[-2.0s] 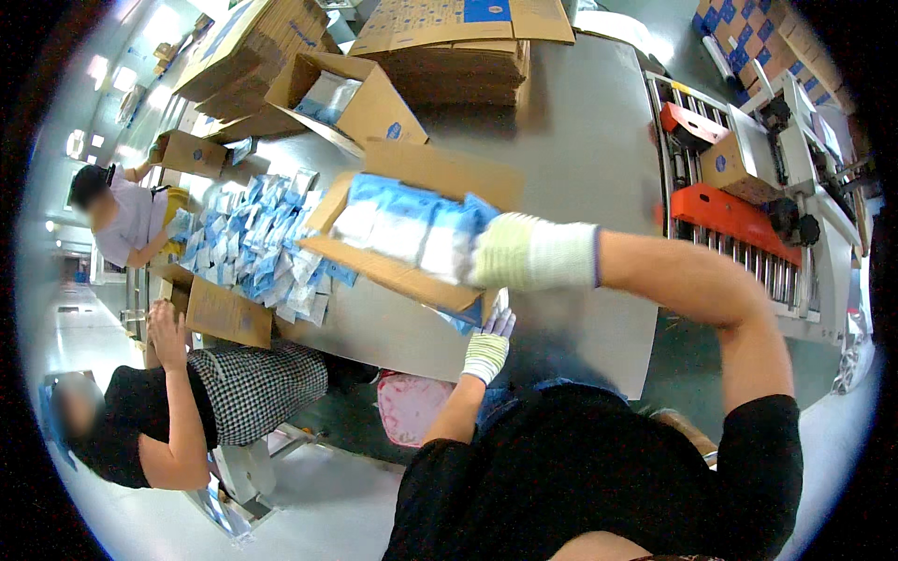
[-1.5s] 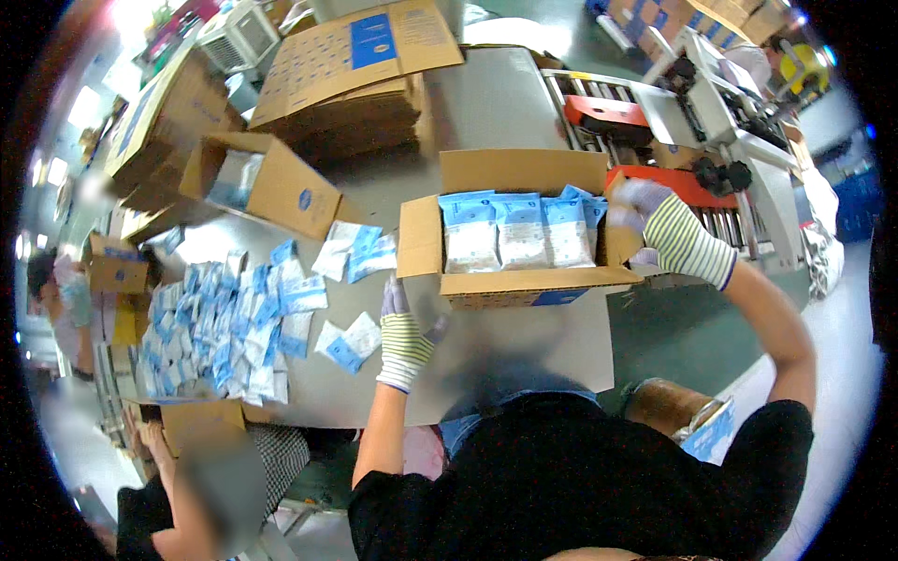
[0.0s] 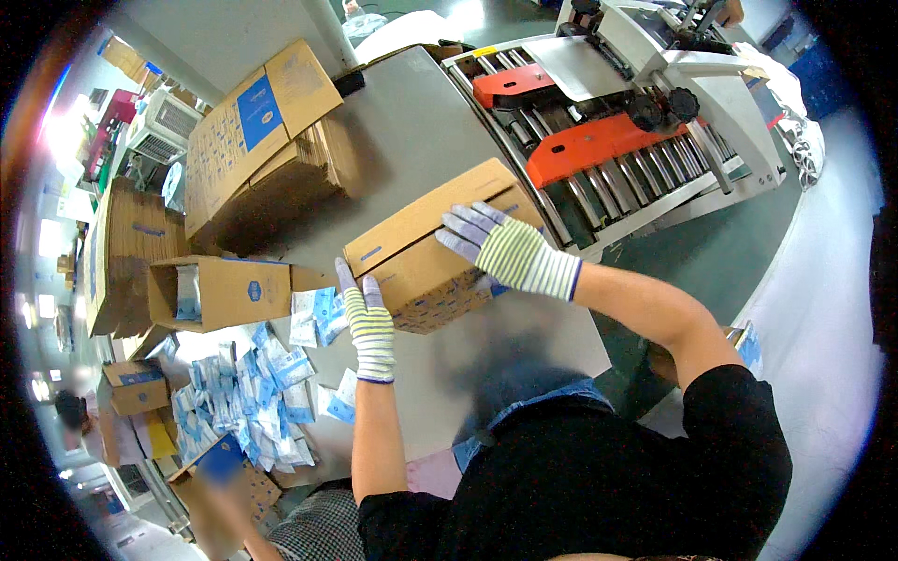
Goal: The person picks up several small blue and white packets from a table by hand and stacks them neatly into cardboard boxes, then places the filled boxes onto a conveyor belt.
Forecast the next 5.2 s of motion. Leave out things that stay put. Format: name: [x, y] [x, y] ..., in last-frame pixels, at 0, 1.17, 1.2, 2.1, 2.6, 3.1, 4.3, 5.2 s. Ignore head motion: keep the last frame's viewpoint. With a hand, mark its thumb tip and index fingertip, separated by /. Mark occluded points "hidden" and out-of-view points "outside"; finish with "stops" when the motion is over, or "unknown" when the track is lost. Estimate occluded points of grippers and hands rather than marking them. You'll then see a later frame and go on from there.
cardboard box filled with packets: [438, 245] [418, 164] [419, 160] [479, 100] [479, 100] hidden hidden hidden
cardboard box filled with packets: [224, 293] [224, 293] [224, 293] [224, 293] [224, 293] [217, 276] [458, 231] [459, 245]
left hand: [366, 280]/[345, 258] [363, 221]/[336, 209] [363, 215]/[336, 201] [459, 191]/[440, 162] [310, 349]/[293, 336] [269, 251]/[266, 256] [453, 239]/[442, 230] [405, 272]/[360, 271]
right hand: [470, 261]/[446, 230] [443, 170]/[420, 148] [444, 166]/[421, 143] [500, 223]/[494, 170] [529, 305]/[519, 278] [517, 310]/[508, 296] [515, 242]/[496, 197] [500, 263]/[475, 223]

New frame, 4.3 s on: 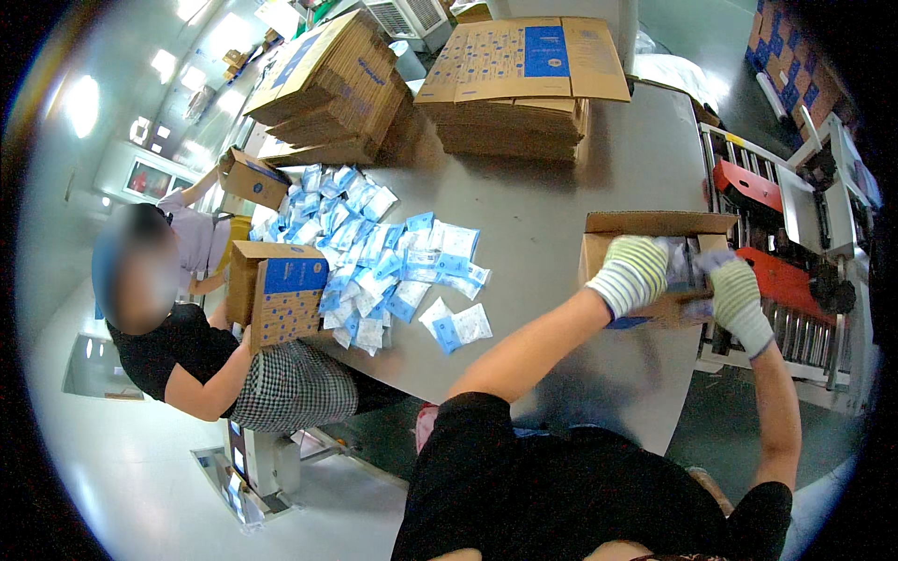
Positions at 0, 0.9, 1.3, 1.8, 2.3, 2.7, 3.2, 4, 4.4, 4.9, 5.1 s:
cardboard box filled with packets: [657, 266] [650, 277] [644, 231] [682, 189] [736, 201] [745, 203] [745, 203] hidden hidden hidden hidden
cardboard box with blue print: [526, 59] [526, 59] [526, 59] [526, 59] [526, 59] [516, 62] [582, 156] [594, 307] [572, 324] stops
left hand: [660, 269]/[654, 256] [607, 265]/[567, 237] [601, 218]/[573, 184] [646, 164]/[621, 140] [718, 176]/[699, 148] [576, 103]/[577, 81] [594, 231]/[610, 208] [458, 269]/[449, 238] [522, 341]/[520, 294] [553, 333]/[508, 284] [534, 312]/[506, 265]
right hand: [693, 306]/[702, 263] [674, 312]/[682, 270] [671, 251]/[668, 221] [707, 225]/[707, 170] [725, 234]/[747, 181] [646, 334]/[652, 304] [680, 283]/[713, 239] [736, 371]/[725, 357] [661, 404]/[709, 339] [629, 452]/[666, 375] [622, 407]/[633, 393]

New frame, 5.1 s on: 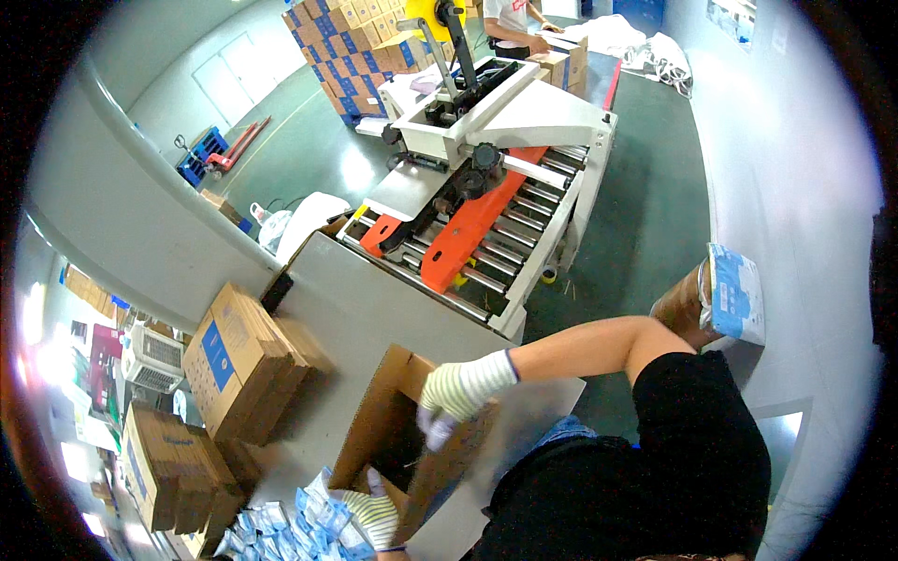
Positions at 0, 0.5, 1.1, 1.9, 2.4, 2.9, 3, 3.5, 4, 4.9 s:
cardboard box with blue print: [410, 442] [393, 433] [395, 415] [374, 456] [362, 456] [367, 439] [364, 445] [356, 438] [380, 429] [382, 429]
left hand: [362, 476]/[322, 475] [431, 467]/[391, 441] [476, 484]/[469, 470] [423, 522]/[420, 508] [454, 507]/[421, 481] [445, 492]/[424, 482] [445, 494]/[425, 483] [442, 490]/[417, 479] [388, 536]/[369, 531] [340, 557]/outside
right hand: [444, 449]/[449, 431] [411, 414]/[394, 401] [375, 469]/[352, 439] [429, 464]/[423, 469] [395, 432]/[388, 440] [394, 393]/[366, 401] [402, 394]/[364, 403] [396, 427]/[384, 425] [456, 446]/[446, 439] [471, 453]/[459, 442]

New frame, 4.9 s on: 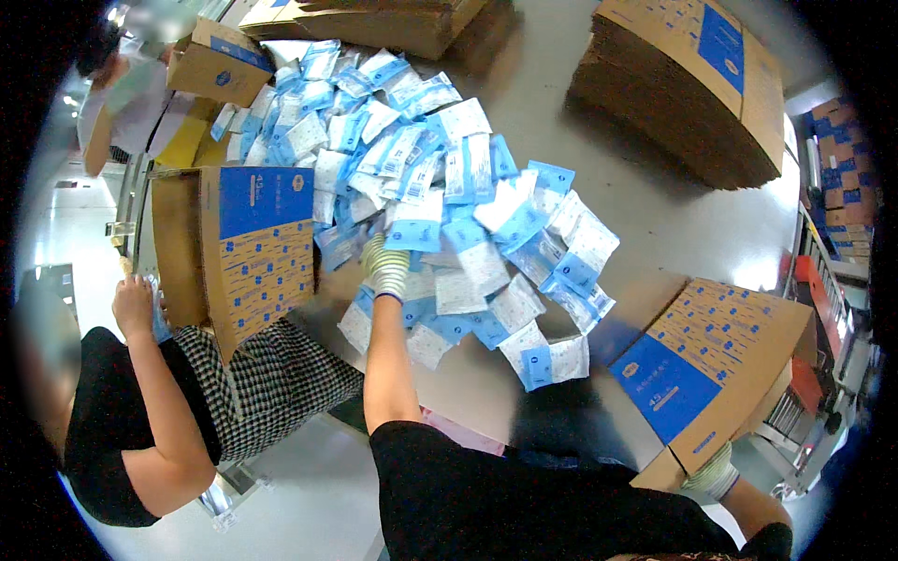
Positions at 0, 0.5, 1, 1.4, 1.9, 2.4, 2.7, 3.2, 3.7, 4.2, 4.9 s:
cardboard box with blue print: [713, 376] [717, 376] [724, 411] [696, 404] [633, 472] [541, 493] [517, 461] [514, 447] [511, 453] stops
bunch of blue and white packets: hidden hidden hidden hidden hidden hidden [592, 350] [690, 262] [650, 298] [647, 333] [698, 284]
left hand: [407, 232]/[388, 221] [547, 266]/[532, 223] [594, 319]/[596, 283] [644, 548]/[665, 539] [590, 533]/[580, 524] [577, 526]/[589, 507] [575, 518]/[586, 495] [576, 519]/[587, 496] stops
right hand: [672, 468]/[674, 441] [677, 459]/[674, 434] [686, 480]/[681, 460] [645, 488]/[645, 469] [648, 490]/[661, 465] [585, 431]/[585, 417] [599, 339]/[588, 328] [678, 260]/[688, 266] [669, 312]/[666, 302] [658, 332]/[655, 302] [691, 308]/[708, 284]

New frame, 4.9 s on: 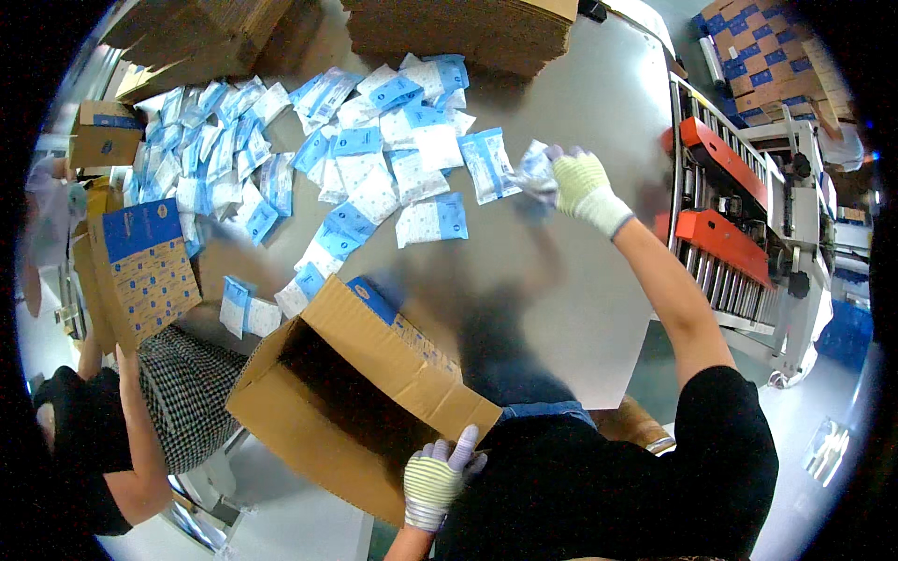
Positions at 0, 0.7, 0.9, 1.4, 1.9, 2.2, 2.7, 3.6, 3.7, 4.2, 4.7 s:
cardboard box with blue print: [362, 396] [360, 394] [360, 386] [356, 400] [407, 368] [388, 386] [360, 431] [339, 423] [336, 418] [336, 431] [344, 437]
bunch of blue and white packets: [536, 173] [439, 252] [454, 300] [400, 451] [408, 400] [426, 402] hidden hidden hidden [399, 437] [399, 437]
bunch of blue and white packets: hidden hidden hidden hidden hidden hidden hidden [422, 273] [422, 273] [472, 349] [469, 296]
left hand: [481, 459]/[471, 429] [482, 453]/[474, 422] [481, 449]/[475, 412] [489, 436]/[490, 401] [528, 422]/[513, 394] [510, 429]/[510, 408] [480, 448]/[478, 422] [465, 455]/[445, 434] [458, 455]/[440, 423] [454, 454]/[429, 426] [461, 451]/[435, 423]
right hand: [536, 199]/[552, 169] [437, 268]/[441, 233] [448, 310]/[443, 279] [432, 442]/[384, 427] [437, 425]/[414, 408] [429, 406]/[423, 394] [385, 481]/[357, 459] [409, 215]/[394, 177] [439, 240]/[423, 204] [471, 349]/[459, 336] [467, 315]/[484, 296]

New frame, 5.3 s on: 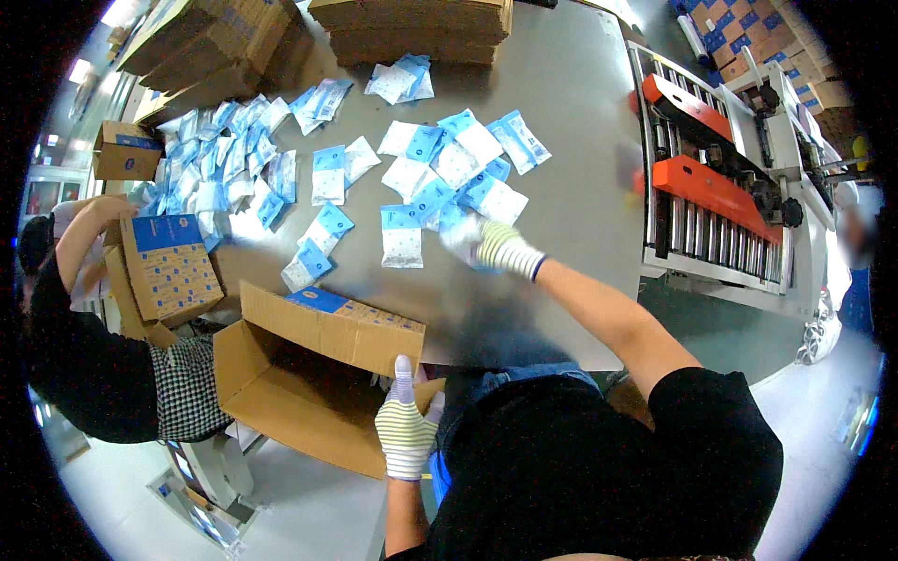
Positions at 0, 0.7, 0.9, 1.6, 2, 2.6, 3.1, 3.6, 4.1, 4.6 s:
cardboard box with blue print: [323, 376] [324, 372] [325, 375] [320, 378] [320, 375] [327, 377] [323, 369] [318, 367] [341, 351] [374, 343]
bunch of blue and white packets: [466, 238] [453, 320] [448, 329] [470, 135] [523, 237] [497, 268] [482, 260] [523, 169] [495, 304] [513, 276]
left hand: [438, 396]/[399, 357] [439, 391]/[399, 353] [440, 393]/[400, 355] [436, 395]/[392, 358] [436, 390]/[392, 352] [446, 393]/[407, 357] [440, 392]/[398, 352] [433, 386]/[388, 347] [457, 391]/[438, 347] [487, 390]/[485, 350]
right hand: [474, 249]/[480, 230] [454, 336]/[448, 313] [460, 344]/[452, 322] [458, 143]/[461, 138] [511, 233]/[507, 223] [526, 278]/[513, 260] [503, 267]/[506, 250] [527, 187]/[529, 169] [520, 321]/[501, 288] [527, 298]/[524, 264]

